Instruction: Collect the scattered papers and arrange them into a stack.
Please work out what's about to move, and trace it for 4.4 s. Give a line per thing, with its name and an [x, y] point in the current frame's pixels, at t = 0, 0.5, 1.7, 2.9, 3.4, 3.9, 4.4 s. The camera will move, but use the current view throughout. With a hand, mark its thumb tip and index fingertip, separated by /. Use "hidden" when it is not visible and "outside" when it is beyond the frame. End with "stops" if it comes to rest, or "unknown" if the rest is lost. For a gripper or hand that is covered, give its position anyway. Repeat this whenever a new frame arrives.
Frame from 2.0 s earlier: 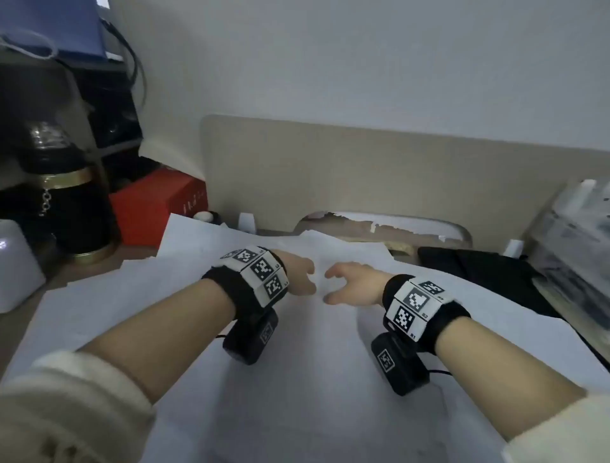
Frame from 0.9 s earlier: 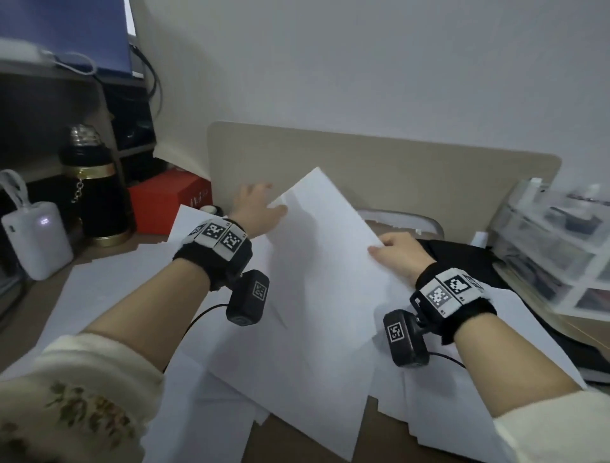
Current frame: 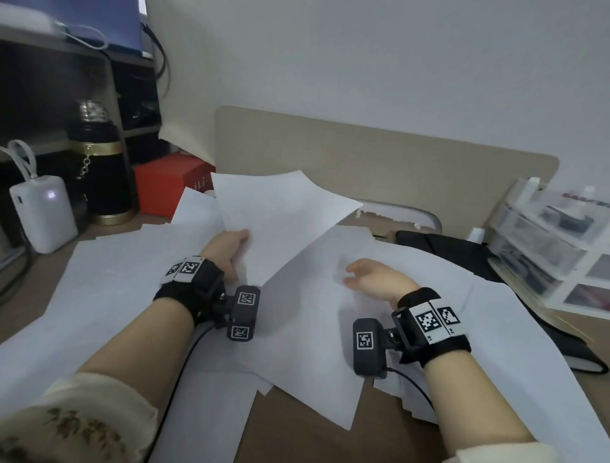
stack of white paper: [276, 220] [293, 229] [304, 248] [330, 190] [324, 192] [252, 199] [246, 212]
white paper sheet: [310, 334] [306, 343] [351, 284] hidden hidden hidden hidden
white paper sheet: hidden hidden [287, 332] [287, 332] [287, 332] [287, 332] [273, 322]
left hand: [252, 232]/[256, 238] [261, 238]/[267, 242] [265, 243]/[260, 232] [276, 209]/[277, 187] [292, 230]/[291, 214] [235, 216]/[229, 215] [234, 231]/[224, 239]
right hand: [344, 277]/[345, 268] [334, 305]/[342, 291] [375, 243]/[358, 251] [360, 246]/[370, 224] [353, 248]/[355, 228] [340, 238]/[346, 227] [319, 269]/[318, 264]

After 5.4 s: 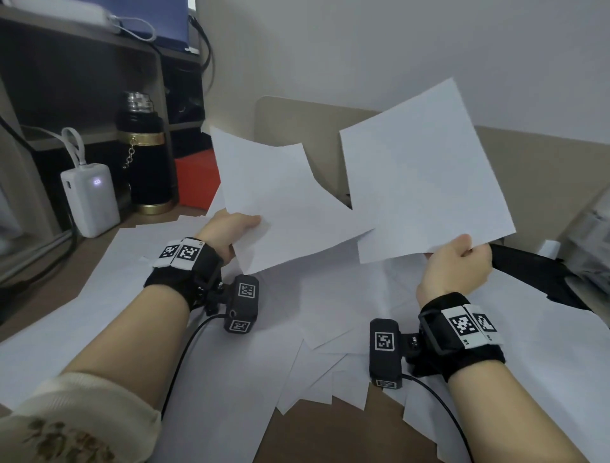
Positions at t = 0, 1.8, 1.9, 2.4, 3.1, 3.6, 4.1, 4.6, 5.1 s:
stack of white paper: [281, 205] [270, 202] [276, 205] [283, 225] [287, 219] [278, 231] [281, 241] [292, 244] [319, 211]
fanned bunch of white sheets: [348, 291] [348, 291] [348, 291] [338, 290] [326, 290] [405, 193] [414, 169] [353, 206] [329, 202]
left hand: [258, 222]/[259, 214] [245, 212]/[246, 216] [249, 212]/[252, 215] [251, 226]/[251, 227] [255, 225]/[260, 229] [245, 228]/[243, 231] [257, 232]/[257, 233] [281, 209]/[288, 216] [266, 201]/[276, 206]
right hand: [469, 240]/[452, 243] [371, 290]/[380, 264] [378, 291]/[382, 266] [349, 290]/[379, 284] [373, 270]/[387, 280] [450, 229]/[441, 237] [443, 236]/[441, 235] [415, 240]/[410, 236] [393, 246]/[383, 259]

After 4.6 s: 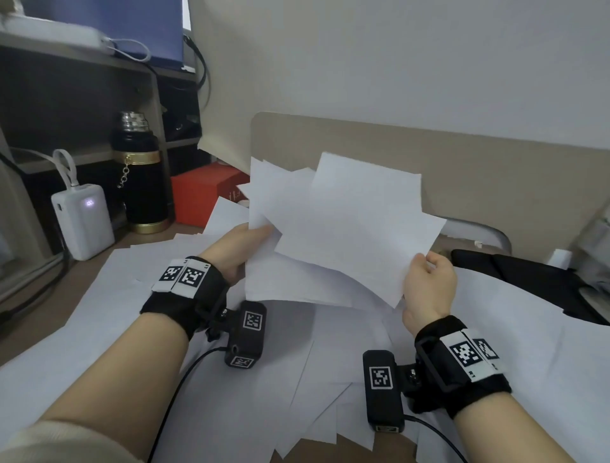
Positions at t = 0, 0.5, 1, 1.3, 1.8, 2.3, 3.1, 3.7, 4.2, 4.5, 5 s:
stack of white paper: [291, 263] [318, 227] [278, 250] [303, 256] [310, 257] [303, 257] [293, 263] [287, 201] [301, 203] [308, 201] [323, 207]
fanned bunch of white sheets: [353, 221] [327, 219] [345, 221] [322, 258] [325, 262] hidden hidden hidden hidden hidden hidden
white paper sheet: [234, 396] [234, 396] [234, 396] [234, 396] [234, 396] [234, 396] [234, 396] [234, 396] [223, 432] [236, 410] [327, 325]
left hand: [278, 226]/[286, 232] [263, 219]/[273, 222] [249, 230]/[258, 243] [253, 232]/[263, 242] [256, 230]/[264, 243] [266, 219]/[283, 237] [255, 263]/[256, 255] [238, 229]/[248, 232] [255, 229]/[265, 222] [261, 223]/[271, 220] [277, 232]/[281, 223]
right hand: [420, 255]/[414, 250] [397, 261]/[387, 275] [419, 254]/[413, 273] [401, 268]/[390, 274] [407, 270]/[398, 268] [378, 270]/[375, 259] [369, 285]/[366, 275] [285, 305]/[284, 307] [253, 328]/[262, 321] [274, 332]/[260, 321] [380, 313]/[371, 305]

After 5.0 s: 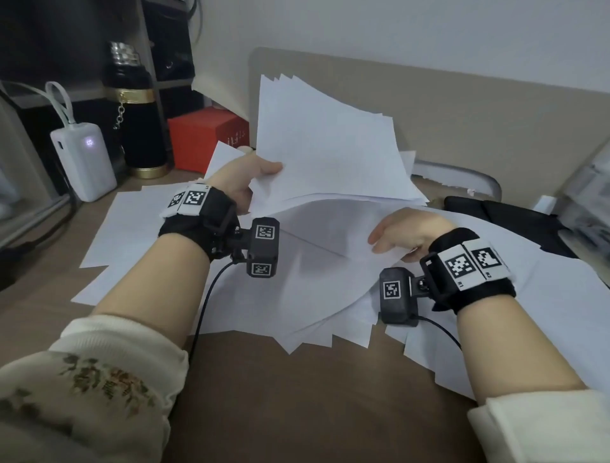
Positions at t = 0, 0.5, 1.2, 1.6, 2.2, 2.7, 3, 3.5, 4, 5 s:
stack of white paper: [326, 148] [330, 151] [309, 134] [317, 163] [317, 142] [340, 176] [336, 180] [325, 156] [359, 113] [366, 130]
white paper sheet: [329, 256] [350, 223] [336, 247] [323, 265] [331, 249] [406, 145] hidden hidden hidden hidden
left hand: [281, 172]/[284, 164] [284, 178]/[291, 173] [273, 175]/[276, 171] [280, 186]/[287, 184] [278, 177]/[283, 171] [294, 189]/[299, 177] [294, 185]/[300, 167] [283, 168]/[286, 147] [292, 145]/[275, 121] [307, 107]/[299, 97]
right hand: [376, 247]/[368, 241] [403, 224]/[395, 216] [386, 233]/[378, 236] [359, 247]/[370, 223] [371, 215]/[379, 209] [408, 195]/[418, 206] [389, 196]/[387, 202] [377, 207]/[372, 197] [388, 173]/[402, 157] [405, 138]/[414, 122]

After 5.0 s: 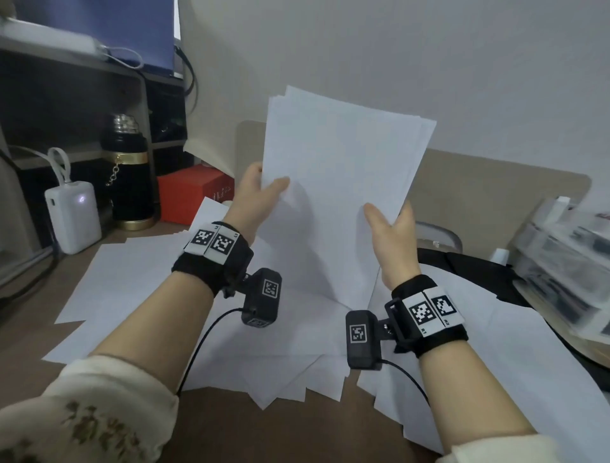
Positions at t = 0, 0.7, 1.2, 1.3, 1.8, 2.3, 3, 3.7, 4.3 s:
stack of white paper: [335, 196] [340, 187] [336, 191] [336, 191] [339, 201] [335, 200] [285, 241] [301, 244] [303, 260]
white paper sheet: hidden hidden hidden hidden [302, 328] [302, 328] [302, 328] [330, 309] [423, 195]
left hand: [285, 176]/[278, 166] [299, 87]/[278, 116] [298, 82]/[294, 113] [304, 84]/[299, 111] [309, 191]/[302, 177] [301, 209]/[300, 202] [262, 249]/[258, 260] [270, 247]/[274, 254] [278, 255]/[267, 266]
right hand: [368, 204]/[375, 190] [428, 107]/[415, 154] [425, 96]/[407, 133] [415, 94]/[406, 140] [381, 167]/[386, 163] [361, 216]/[365, 206] [355, 269]/[356, 275] [352, 265]/[350, 260] [429, 245]/[421, 243]

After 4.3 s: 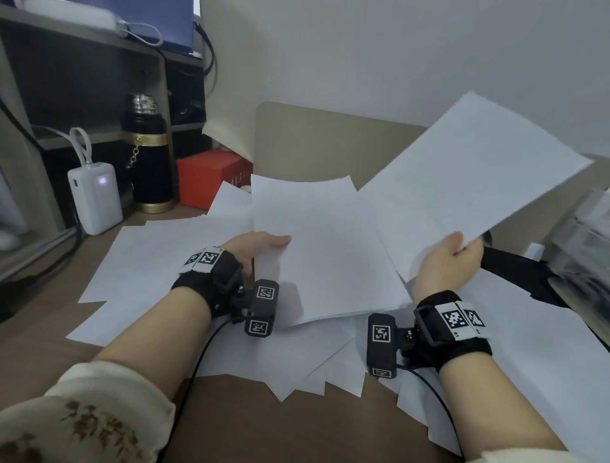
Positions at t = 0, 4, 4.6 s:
stack of white paper: [322, 248] [310, 232] [311, 238]
left hand: [297, 243]/[284, 253] [264, 233]/[267, 233] [261, 231]/[268, 230]
right hand: [460, 237]/[452, 235] [377, 252]/[372, 251] [365, 239]/[351, 246]

